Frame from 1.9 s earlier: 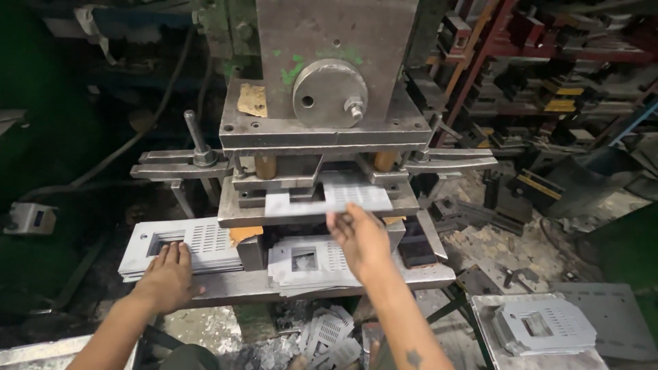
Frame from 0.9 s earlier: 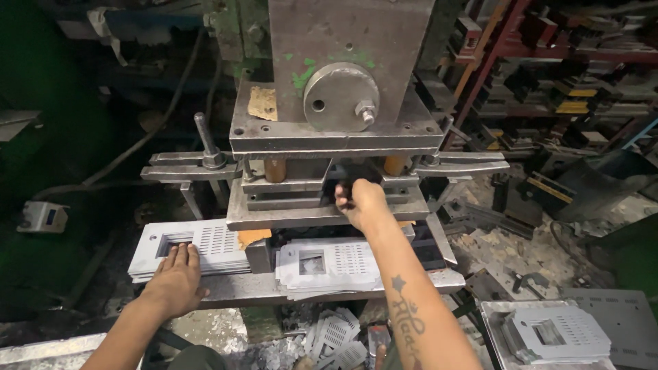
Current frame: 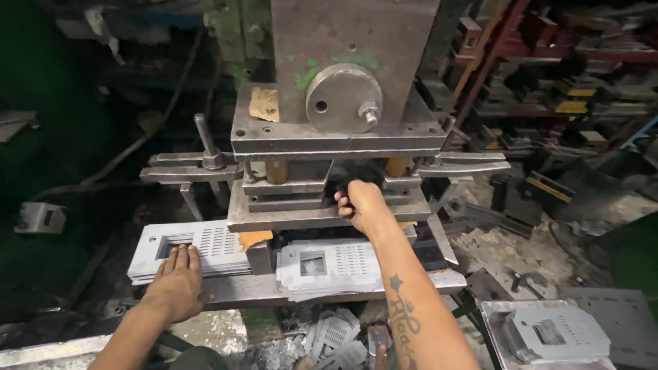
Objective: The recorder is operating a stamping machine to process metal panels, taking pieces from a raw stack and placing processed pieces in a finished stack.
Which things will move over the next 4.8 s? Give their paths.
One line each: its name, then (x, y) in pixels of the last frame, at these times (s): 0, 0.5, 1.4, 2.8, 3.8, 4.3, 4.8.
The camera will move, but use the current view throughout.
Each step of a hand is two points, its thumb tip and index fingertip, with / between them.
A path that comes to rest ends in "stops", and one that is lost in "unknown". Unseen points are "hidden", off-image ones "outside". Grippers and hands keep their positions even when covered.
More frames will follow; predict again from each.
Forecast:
slotted metal panel: (342, 176) (339, 176) (339, 177) (329, 263) stops
slotted metal panel: (190, 246) (190, 246) (190, 246) (172, 262) (337, 205) (343, 177) (343, 175)
left hand: (206, 296)/(189, 249) (205, 297)/(188, 250) (202, 296)/(187, 250) (162, 299)/(168, 266) (211, 290)/(193, 249) (208, 296)/(194, 250) (208, 296)/(194, 249)
right hand: (351, 194)/(340, 189) (344, 190)/(332, 190) (343, 191)/(333, 192) (330, 314)/(325, 327) (353, 212)/(347, 213) (343, 191)/(334, 192) (351, 193)/(341, 187)

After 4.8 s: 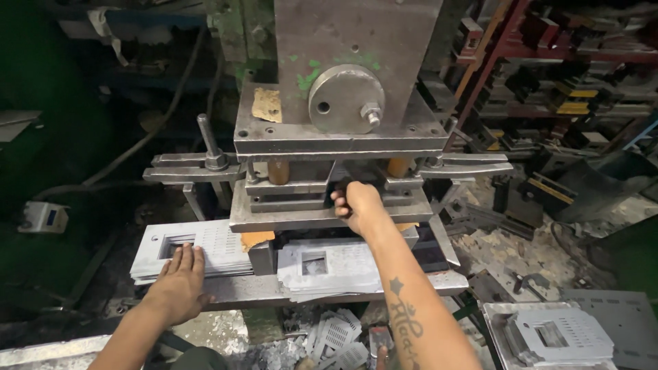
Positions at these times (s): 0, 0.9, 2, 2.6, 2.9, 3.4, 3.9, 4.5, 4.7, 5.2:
slotted metal panel: (343, 176) (342, 179) (335, 263) stops
slotted metal panel: (192, 247) (192, 247) (189, 250) (183, 251) (187, 254) (186, 254) (170, 259) (169, 263) (142, 271) (243, 262)
left hand: (209, 297)/(195, 250) (206, 292)/(195, 250) (167, 289)/(192, 258) (185, 280)/(178, 264) (147, 274)/(128, 295) (107, 281)/(110, 295) (98, 288)/(98, 302) (99, 298)/(108, 319) (51, 313)/(57, 321) (155, 287)/(173, 284)
right hand: (352, 195)/(341, 188) (348, 195)/(336, 190) (354, 288)/(346, 294) (333, 321)/(323, 337) (331, 327)/(321, 343) (336, 326)/(327, 339) (338, 325)/(329, 337) (331, 328)/(322, 341) (335, 330)/(327, 341) (328, 317)/(316, 321)

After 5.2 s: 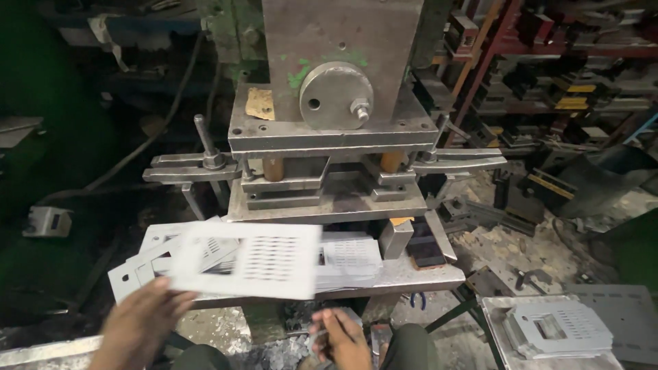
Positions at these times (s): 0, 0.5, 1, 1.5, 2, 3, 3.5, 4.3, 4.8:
slotted metal panel: (245, 259) (340, 195) (340, 174) (341, 174) (342, 173) (331, 215) (330, 259) stops
slotted metal panel: (159, 265) (159, 265) (159, 265) (159, 265) (159, 265) (159, 265) (183, 261) (183, 257) (342, 195)
left hand: (158, 283)/(176, 280) (277, 215)/(297, 218) (210, 244)/(209, 240) (217, 287)/(203, 245) (211, 285)/(204, 246) (213, 277)/(199, 246) (195, 280)/(173, 258) (114, 289)/(128, 285) (266, 216)/(283, 221)
right hand: (329, 314)/(317, 318) (342, 218)/(333, 213) (348, 191)/(335, 191) (346, 195)/(335, 188) (345, 192)/(335, 189) (351, 234)/(351, 236) (346, 277)/(339, 282) (341, 293)/(326, 302) (336, 218)/(326, 215)

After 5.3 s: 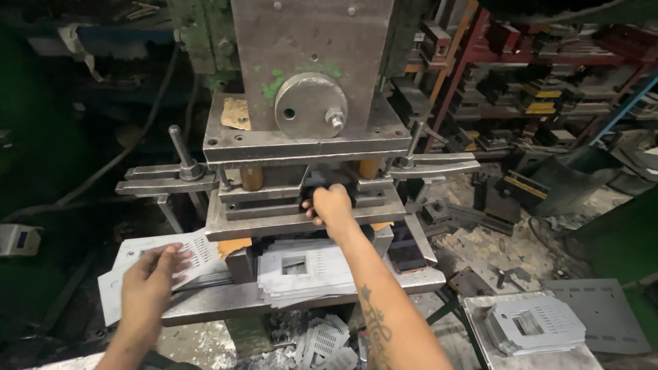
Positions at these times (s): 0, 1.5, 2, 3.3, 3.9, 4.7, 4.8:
slotted metal panel: (320, 180) (318, 190) (307, 219) hidden (308, 266) stops
slotted metal panel: (162, 271) (161, 273) (161, 273) (301, 257) (311, 196) (317, 183) (318, 181)
left hand: (172, 251)/(181, 251) (187, 299)/(177, 261) (177, 297)/(175, 262) (235, 308)/(213, 240) (192, 310)/(179, 267) stops
right hand: (320, 195)/(310, 196) (322, 198)/(311, 195) (327, 236)/(324, 239) (335, 267)/(333, 265) (325, 212)/(320, 214) (320, 195)/(315, 190) (320, 195)/(315, 189)

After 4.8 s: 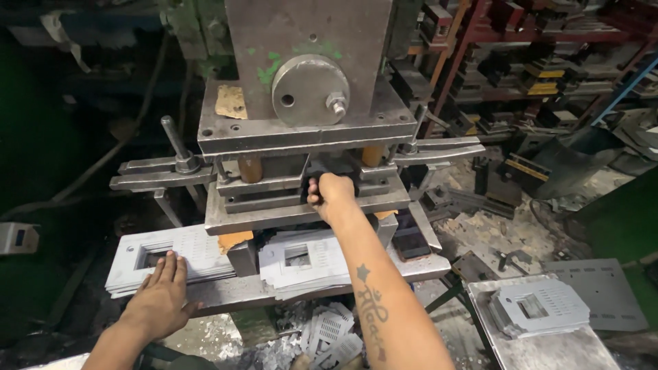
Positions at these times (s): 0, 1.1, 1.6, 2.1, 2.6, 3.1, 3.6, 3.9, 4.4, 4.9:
slotted metal panel: (320, 170) (319, 172) (319, 178) (313, 258) (310, 263) stops
right hand: (322, 184)/(316, 177) (322, 185)/(315, 180) (329, 185)/(319, 176) (336, 277)/(331, 277) (335, 297)/(327, 311) (301, 299)/(299, 270) (267, 294)/(292, 275) (267, 287)/(293, 275) (293, 275)/(291, 270) (303, 258)/(296, 249)

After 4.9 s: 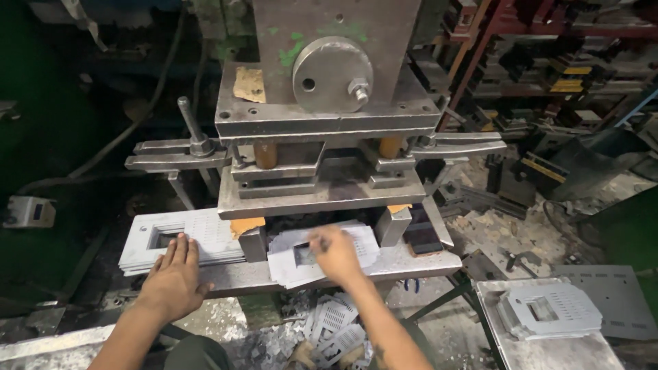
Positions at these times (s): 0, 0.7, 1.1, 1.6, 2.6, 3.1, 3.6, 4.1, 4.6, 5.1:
stack of notched metal panels: (323, 257) (322, 255) (320, 252) (321, 252) (320, 258) (323, 267) (326, 279) (315, 263) (324, 254) (323, 252)
right hand: (316, 245)/(308, 235) (303, 250)/(304, 249) (303, 254)/(305, 248) (317, 253)/(311, 251) (327, 285)/(316, 263) (337, 291)/(323, 277) (341, 307)/(324, 288) (317, 298)/(308, 276) (315, 292)/(316, 264) (308, 289)/(313, 264)

